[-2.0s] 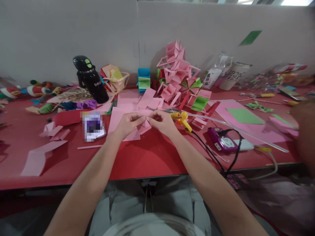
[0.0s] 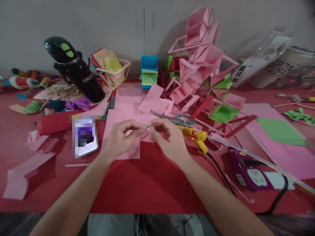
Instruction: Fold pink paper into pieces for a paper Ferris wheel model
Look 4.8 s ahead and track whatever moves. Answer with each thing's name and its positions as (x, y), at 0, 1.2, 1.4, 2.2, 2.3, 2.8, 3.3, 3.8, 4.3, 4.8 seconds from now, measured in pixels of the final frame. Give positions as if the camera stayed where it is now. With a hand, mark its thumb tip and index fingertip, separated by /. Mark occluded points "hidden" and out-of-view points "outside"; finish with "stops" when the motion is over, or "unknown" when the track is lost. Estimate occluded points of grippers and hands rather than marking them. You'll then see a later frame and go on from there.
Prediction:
small folded pink paper piece: (147, 134) (148, 127) (147, 126) (143, 132) (144, 132) (144, 132) (150, 131) (149, 133) (146, 133) (146, 129)
left hand: (144, 129)/(145, 130) (143, 134)/(141, 131) (143, 133)/(142, 127) (141, 131)/(142, 128) (142, 132)/(143, 128) (141, 132)/(143, 132) (148, 135)/(148, 129) (150, 140)/(143, 130) (141, 127)/(141, 130) (143, 129)/(144, 125)
right hand: (150, 130)/(150, 126) (154, 128)/(156, 119) (155, 129)/(150, 118) (152, 132)/(143, 127) (150, 133)/(145, 124) (148, 131)/(154, 136) (157, 133)/(153, 128) (160, 134)/(150, 131) (156, 135)/(141, 132) (150, 133)/(147, 137)

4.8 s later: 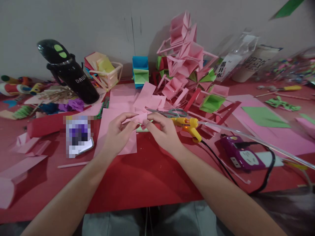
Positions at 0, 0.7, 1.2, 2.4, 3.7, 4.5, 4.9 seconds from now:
small folded pink paper piece: (141, 119) (142, 121) (143, 120) (138, 130) stops
left hand: (138, 119)/(139, 117) (142, 125)/(142, 117) (143, 124)/(145, 118) (137, 126)/(140, 121) (138, 126)/(139, 128) (138, 126)/(139, 127) (138, 124)/(139, 125)
right hand: (145, 121)/(142, 126) (144, 123)/(143, 128) (142, 124)/(144, 132) (139, 125)/(150, 130) (140, 125)/(144, 130) (142, 127)/(143, 129) (142, 126)/(141, 130)

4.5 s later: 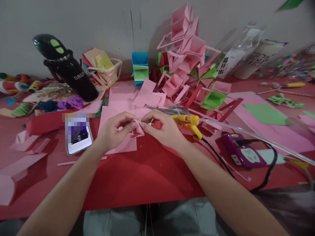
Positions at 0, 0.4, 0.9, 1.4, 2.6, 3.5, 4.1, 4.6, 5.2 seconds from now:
small folded pink paper piece: (138, 128) (139, 127) (139, 126) (136, 121) (139, 129) (80, 93) hidden hidden hidden
left hand: (137, 123)/(139, 124) (138, 122)/(139, 122) (137, 121)/(137, 122) (130, 116)/(132, 115) (140, 123)/(139, 126) (84, 98)/(79, 99) (71, 98)/(74, 102) (112, 111)/(108, 105) (101, 112)/(97, 102)
right hand: (141, 125)/(143, 126) (142, 124)/(141, 127) (145, 122)/(144, 126) (143, 119)/(141, 118) (143, 124)/(139, 127) (140, 124)/(138, 122) (141, 129)/(138, 132) (137, 127)/(136, 122) (139, 122)/(142, 118)

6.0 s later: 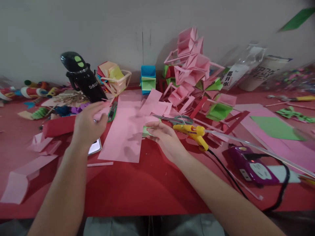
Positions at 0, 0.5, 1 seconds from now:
left hand: (106, 115)/(107, 107) (90, 67)/(57, 59) (79, 51)/(52, 47)

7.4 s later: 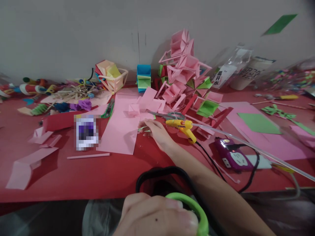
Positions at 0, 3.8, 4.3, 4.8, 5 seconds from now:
black water bottle with green button: hidden hidden (177, 197) (107, 124) (75, 80)

